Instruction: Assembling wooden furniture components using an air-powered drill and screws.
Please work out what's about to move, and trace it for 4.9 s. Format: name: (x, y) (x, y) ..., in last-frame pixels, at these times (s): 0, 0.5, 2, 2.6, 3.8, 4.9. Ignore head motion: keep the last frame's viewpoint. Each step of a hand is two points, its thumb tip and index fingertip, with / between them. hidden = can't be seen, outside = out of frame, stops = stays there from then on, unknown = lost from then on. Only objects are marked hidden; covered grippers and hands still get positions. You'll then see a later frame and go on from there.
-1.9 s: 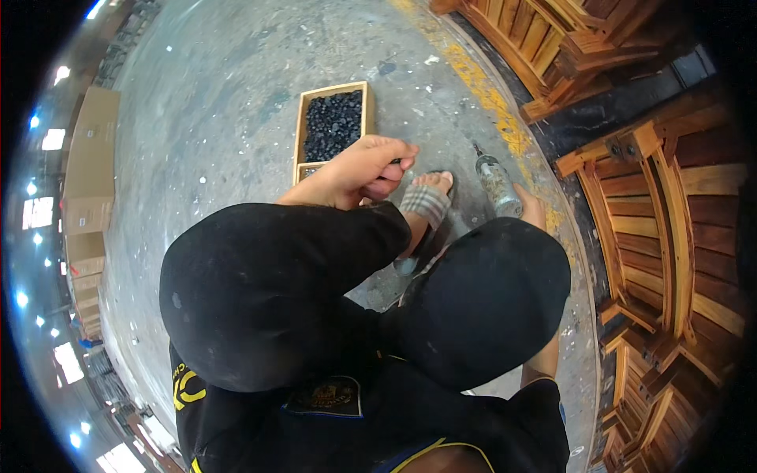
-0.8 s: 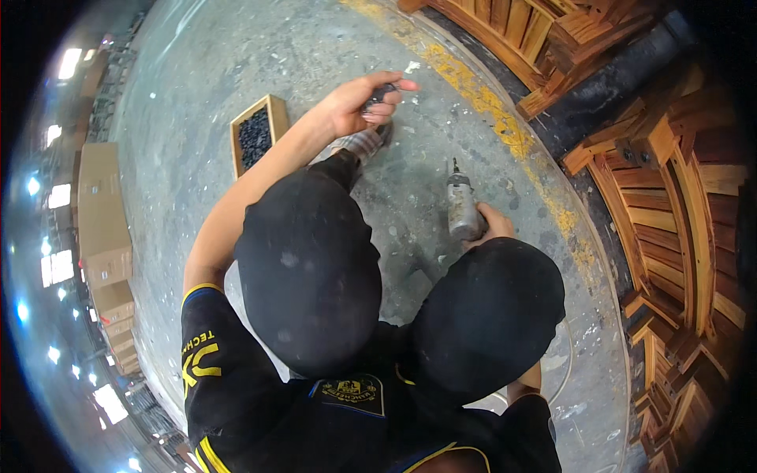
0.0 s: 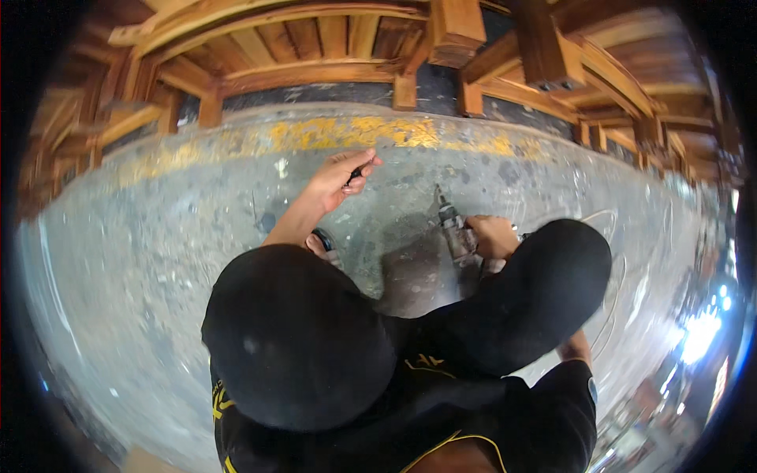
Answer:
silver pneumatic drill: (458, 236) (426, 232) (400, 205) (411, 197) (406, 208) (404, 192)
handful of black plastic feet and screws: (355, 175) (329, 142) hidden (398, 142) (381, 136) hidden
left hand: (369, 150)/(377, 162) (356, 127)/(353, 142) (404, 132)/(399, 147) (408, 123)/(417, 137) (394, 118)/(396, 131) (414, 122)/(407, 132)
right hand: (477, 243)/(470, 226) (437, 266)/(442, 241) (419, 225)/(418, 202) (431, 214)/(429, 198) (433, 222)/(428, 206) (430, 207)/(423, 190)

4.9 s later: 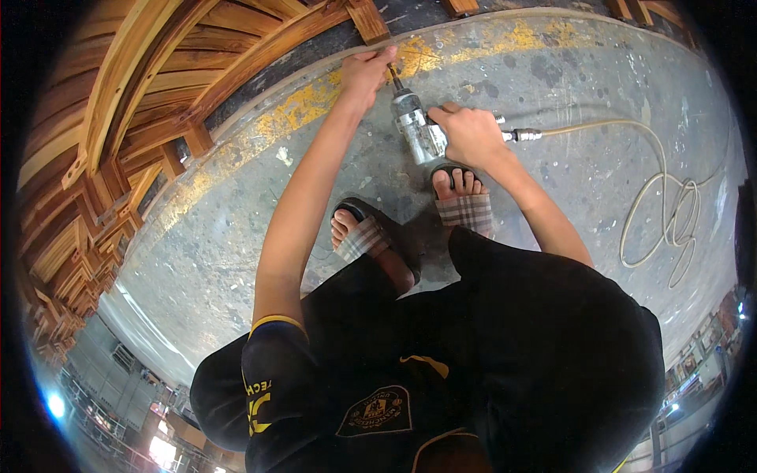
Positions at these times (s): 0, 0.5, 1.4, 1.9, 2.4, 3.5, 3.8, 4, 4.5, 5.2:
silver pneumatic drill: (419, 130) (417, 126) (403, 133) (406, 136) (405, 130) (411, 112) (410, 111) (411, 108) (419, 103) (421, 106)
black plastic furniture foot with screw: hidden hidden (371, 67) (372, 71) (373, 67) (386, 51) (382, 47) (383, 46) hidden hidden
left hand: (396, 48)/(396, 61) (389, 45)/(389, 63) (369, 47)/(366, 64) (367, 51)/(367, 68) (369, 49)/(368, 66) (373, 50)/(389, 48) (374, 50)/(389, 47) (376, 48)/(392, 46) (383, 74)/(376, 71) (433, 135)/(418, 138)
right hand: (456, 137)/(441, 120) (454, 135)/(435, 112) (429, 137)/(422, 122) (432, 141)/(422, 123) (432, 136)/(421, 120) (437, 116)/(427, 101) (440, 114)/(429, 99) (444, 113)/(430, 97) (450, 116)/(437, 93) (433, 114)/(426, 92)

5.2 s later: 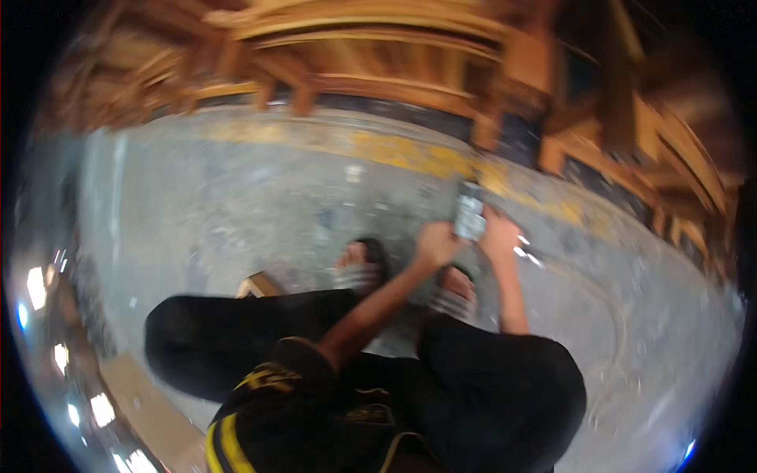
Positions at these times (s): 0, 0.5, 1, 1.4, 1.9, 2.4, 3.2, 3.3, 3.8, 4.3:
left hand: (462, 241)/(450, 236) (465, 242)/(454, 237) (465, 238)/(452, 236) (466, 237)/(452, 236) (465, 236)/(453, 235) (465, 236)/(453, 234) (486, 163)/(480, 168) (489, 162)/(481, 164) (457, 163)/(457, 167) (426, 173)/(439, 171)

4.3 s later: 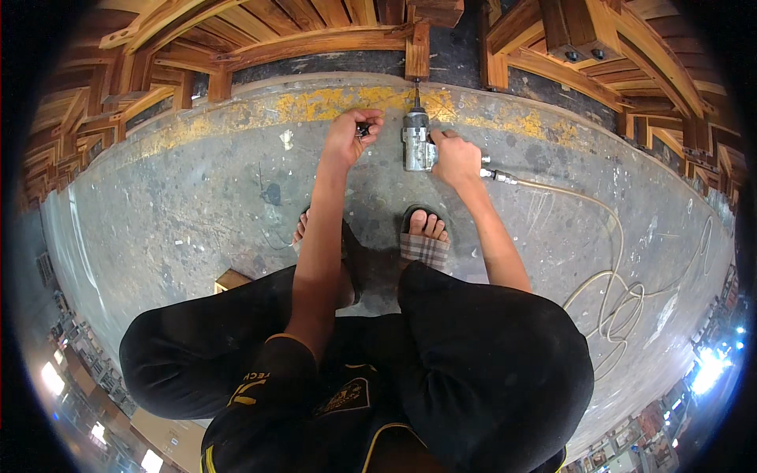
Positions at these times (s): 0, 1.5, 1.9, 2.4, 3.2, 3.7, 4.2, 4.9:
silver pneumatic drill: (418, 143) (431, 144) (420, 144) (423, 144) (420, 144) (419, 145) (414, 145) (455, 163)
left hand: (362, 117)/(377, 112) (368, 114)/(375, 109) (414, 89)/(423, 95) (421, 88)/(426, 96) (368, 115)/(381, 109) (377, 118)/(381, 105) (365, 113)/(365, 103) (370, 51)/(382, 59)
right hand: (442, 162)/(437, 141) (455, 155)/(448, 138) (449, 156)/(442, 140) (451, 157)/(444, 142) (447, 159)/(440, 140) (444, 161)/(438, 143) (430, 160)/(427, 142) (441, 197)/(443, 182)

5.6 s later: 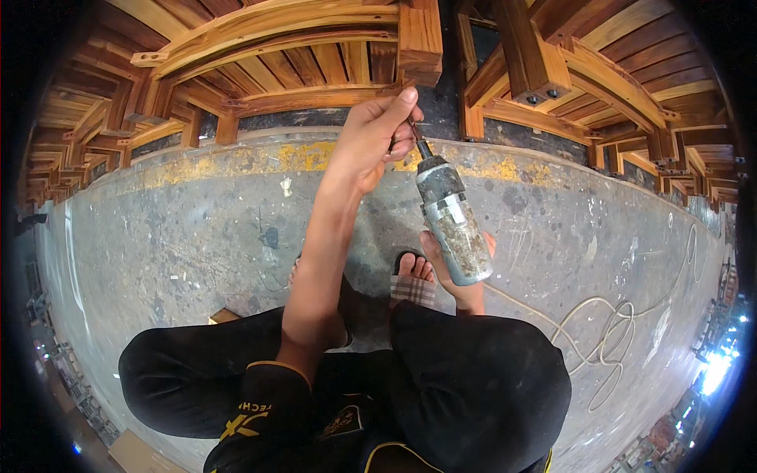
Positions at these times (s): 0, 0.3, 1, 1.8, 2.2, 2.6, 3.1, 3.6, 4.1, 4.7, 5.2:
silver pneumatic drill: (452, 220) (457, 218) (447, 221) (436, 223) (429, 223) (431, 223) (433, 222) (429, 221) (432, 218) (420, 192) (420, 191)
handful of black plastic feet and screws: (392, 143) (406, 140) (372, 136) (373, 134) (375, 148) (377, 151) (375, 152) (374, 154) (389, 148) hidden hidden
black plastic furniture foot with screw: hidden hidden hidden hidden (390, 114) (395, 116) (403, 125) (397, 119) (414, 111) (425, 89) (421, 89)
left hand: (408, 89)/(416, 119) (421, 97)/(440, 115) (374, 114)/(385, 116) (369, 105)/(388, 117) (373, 96)/(395, 115) (379, 98)/(398, 119) (395, 103)/(401, 121) (388, 102)/(399, 123) (402, 95)/(412, 115) (405, 90)/(433, 98) (406, 92)/(429, 97)
right hand: (423, 238)/(436, 219) (429, 231)/(442, 214) (425, 241)/(433, 221) (416, 246)/(428, 220) (412, 248)/(426, 219) (414, 244)/(426, 223) (415, 241)/(429, 218) (415, 242)/(426, 218) (417, 238)/(431, 213) (412, 204)/(431, 190) (411, 204)/(431, 185)

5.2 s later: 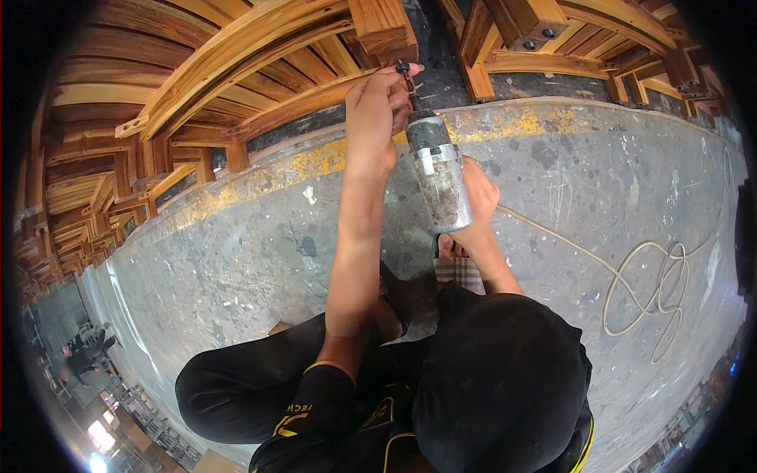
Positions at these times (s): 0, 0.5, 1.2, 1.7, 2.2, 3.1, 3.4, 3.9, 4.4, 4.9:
silver pneumatic drill: (438, 173) (439, 172) (435, 171) (433, 167) (433, 166) (441, 182) (443, 208) (456, 200) (460, 194) (456, 200)
handful of black plastic feet and screws: hidden hidden (392, 164) (400, 168) (386, 164) (360, 149) (373, 143) (396, 135) (395, 142) (387, 137)
left hand: (392, 73)/(419, 71) (389, 92)/(406, 80) (391, 150)/(405, 129) (396, 150)/(407, 147) (378, 143)/(389, 144) (351, 105)/(379, 112) (367, 80)/(393, 108) (384, 75)/(424, 102) (392, 125)/(407, 120) (386, 111)/(400, 112)
right hand: (431, 187)/(447, 163) (434, 185)/(447, 163) (432, 184)/(443, 165) (429, 181)/(440, 158) (427, 179)/(440, 158) (436, 194)/(445, 175) (441, 220)/(448, 196) (445, 211)/(457, 188) (450, 204)/(463, 187) (450, 212)/(458, 194)

